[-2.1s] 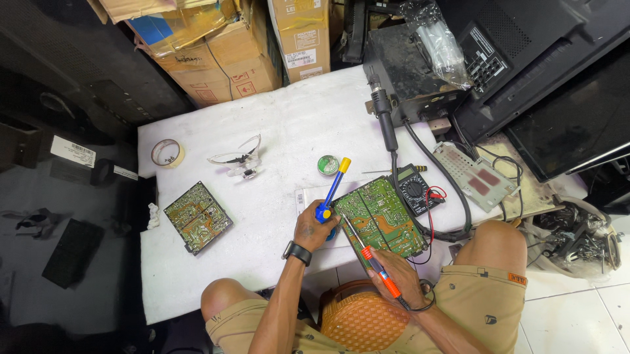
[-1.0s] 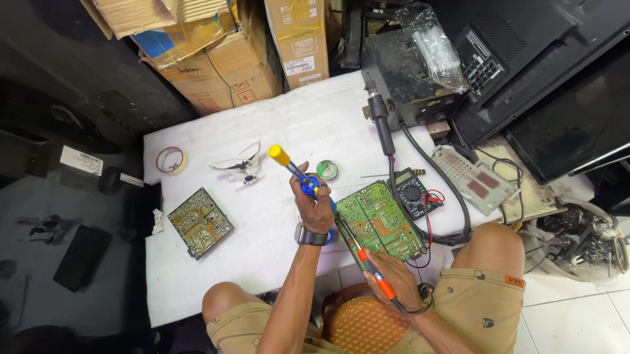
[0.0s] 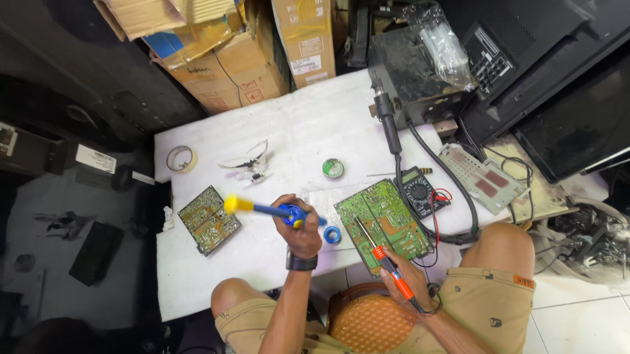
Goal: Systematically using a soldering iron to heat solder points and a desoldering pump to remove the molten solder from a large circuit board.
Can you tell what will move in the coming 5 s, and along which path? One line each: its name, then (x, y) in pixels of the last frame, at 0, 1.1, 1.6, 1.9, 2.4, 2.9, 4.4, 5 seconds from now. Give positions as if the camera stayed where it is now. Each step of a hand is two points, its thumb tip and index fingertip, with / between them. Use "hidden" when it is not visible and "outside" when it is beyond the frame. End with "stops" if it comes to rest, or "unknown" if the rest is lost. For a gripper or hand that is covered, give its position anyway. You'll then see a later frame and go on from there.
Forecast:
blue and yellow desoldering pump: (290, 214) (327, 212) (352, 248) (369, 285) (396, 316) (409, 302) (315, 208) (314, 209)
orange-handled soldering iron: (385, 262) (378, 260) (446, 222) (431, 233) (422, 262) (421, 247) (381, 251) (380, 253)
left hand: (311, 212)/(294, 199) (343, 220)/(336, 210) (356, 254)/(352, 245) (379, 289)/(370, 277) (411, 316)/(408, 306) (429, 312)/(416, 291) (329, 211)/(326, 212) (330, 212)/(329, 207)
right hand: (383, 272)/(386, 249) (376, 270)/(378, 250) (441, 232)/(456, 209) (439, 238)/(426, 220) (431, 271)/(414, 249) (432, 255)/(417, 236) (382, 261)/(381, 241) (382, 261)/(380, 242)

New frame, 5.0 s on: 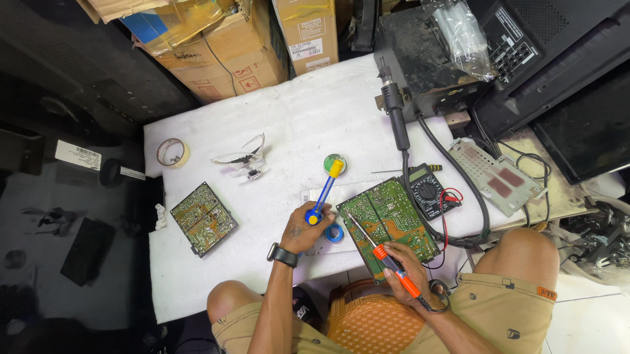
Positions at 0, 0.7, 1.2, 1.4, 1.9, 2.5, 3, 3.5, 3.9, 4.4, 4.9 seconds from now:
blue and yellow desoldering pump: (315, 212) (322, 210) (323, 209) stops

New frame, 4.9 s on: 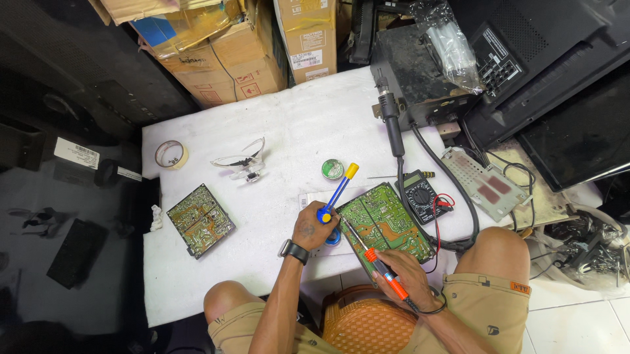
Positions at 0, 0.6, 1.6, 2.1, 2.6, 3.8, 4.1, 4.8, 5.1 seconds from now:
blue and yellow desoldering pump: (326, 210) (327, 210) (318, 207) (316, 207) (320, 207) (319, 206) (320, 206) (311, 214) (352, 283)
orange-handled soldering iron: (378, 263) (377, 263) (379, 262) (379, 263) (380, 263) (378, 264) (377, 264) (391, 258) (429, 250)
left hand: (337, 216)/(333, 215) (336, 213)/(330, 214) (328, 213)/(327, 212) (323, 214)/(324, 209) (330, 211)/(325, 212) (330, 211)/(325, 211) (330, 212)/(324, 211) (326, 220)/(311, 212) (352, 290)/(355, 281)
right hand: (375, 273)/(376, 252) (374, 274)/(376, 252) (376, 272)/(378, 251) (377, 272)/(378, 251) (377, 272)/(379, 252) (376, 273)/(376, 253) (375, 274)/(376, 253) (391, 270)/(391, 251) (426, 260)/(430, 236)

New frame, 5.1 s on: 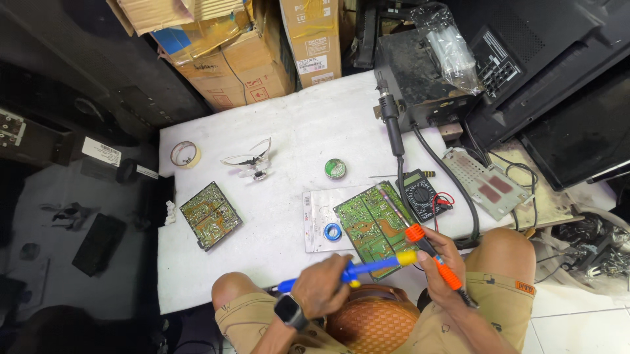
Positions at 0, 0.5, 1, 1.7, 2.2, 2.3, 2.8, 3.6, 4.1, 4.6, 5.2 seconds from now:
blue and yellow desoldering pump: (348, 273) (387, 315) (354, 269) (295, 201) (294, 196) (293, 197) (290, 195) stops
orange-handled soldering iron: (422, 243) (412, 265) (425, 243) (377, 260) stops
left hand: (348, 280)/(351, 272) (398, 324)/(387, 303) (371, 276)/(361, 266) (301, 207)/(295, 190) (302, 201)/(295, 185) (301, 201)/(294, 185) (298, 200)/(291, 184) stops
right hand: (419, 252)/(424, 230) (415, 277)/(403, 255) (423, 253)/(427, 231) (373, 269)/(375, 248) (373, 269)/(374, 248) (372, 268)/(374, 248) (371, 267)/(372, 248) (369, 268)/(371, 249) (368, 268)/(369, 248) (371, 267)/(373, 246) (371, 267)/(375, 246)

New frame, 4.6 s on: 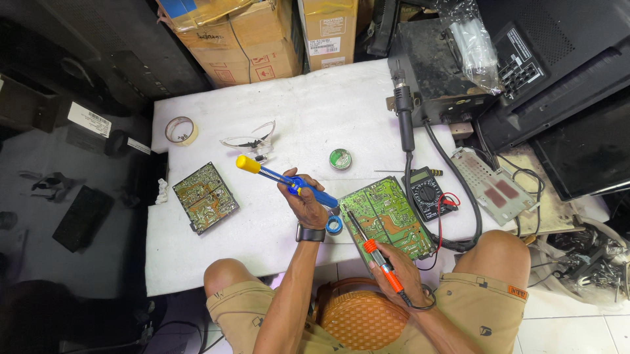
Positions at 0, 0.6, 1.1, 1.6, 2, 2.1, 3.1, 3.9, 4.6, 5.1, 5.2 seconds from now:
blue and yellow desoldering pump: (294, 183) (294, 183) (295, 184) (299, 182) (308, 185) (316, 190) (328, 201) (339, 214) (390, 313) (398, 291) (399, 291)
orange-handled soldering iron: (376, 255) (377, 254) (376, 255) (376, 255) (376, 256) (376, 257) (392, 256) (430, 242) (442, 278) (437, 261) (438, 254)
left hand: (302, 189)/(296, 172) (302, 188)/(296, 171) (301, 189)/(296, 172) (306, 188)/(301, 170) (310, 190)/(312, 175) (299, 188)/(317, 181) (342, 208)/(338, 201) (344, 218)/(341, 205) (403, 316)/(391, 304) (430, 294)/(429, 289) (428, 292)/(435, 274)
right hand: (373, 264)/(377, 243) (373, 264)/(378, 243) (372, 265)/(375, 244) (372, 264)/(375, 245) (373, 265)/(375, 245) (373, 267)/(375, 246) (388, 264)/(394, 242) (424, 249)/(435, 229) (449, 287)/(432, 266) (445, 269)/(435, 251) (447, 263)/(434, 244)

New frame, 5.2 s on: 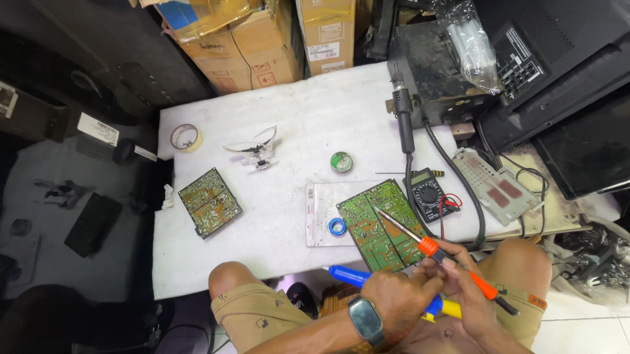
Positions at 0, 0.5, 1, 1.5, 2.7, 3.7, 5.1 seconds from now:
blue and yellow desoldering pump: (399, 292) (329, 199) stops
orange-handled soldering iron: (438, 255) (411, 243) (386, 265) (385, 264) stops
left hand: (427, 293)/(435, 275) (342, 204)/(333, 207) (342, 208)/(341, 204) stops
right hand: (447, 264)/(434, 245) (410, 254)/(416, 231) (385, 276)/(386, 255) (383, 274)/(385, 254) (382, 273)/(383, 253) stops

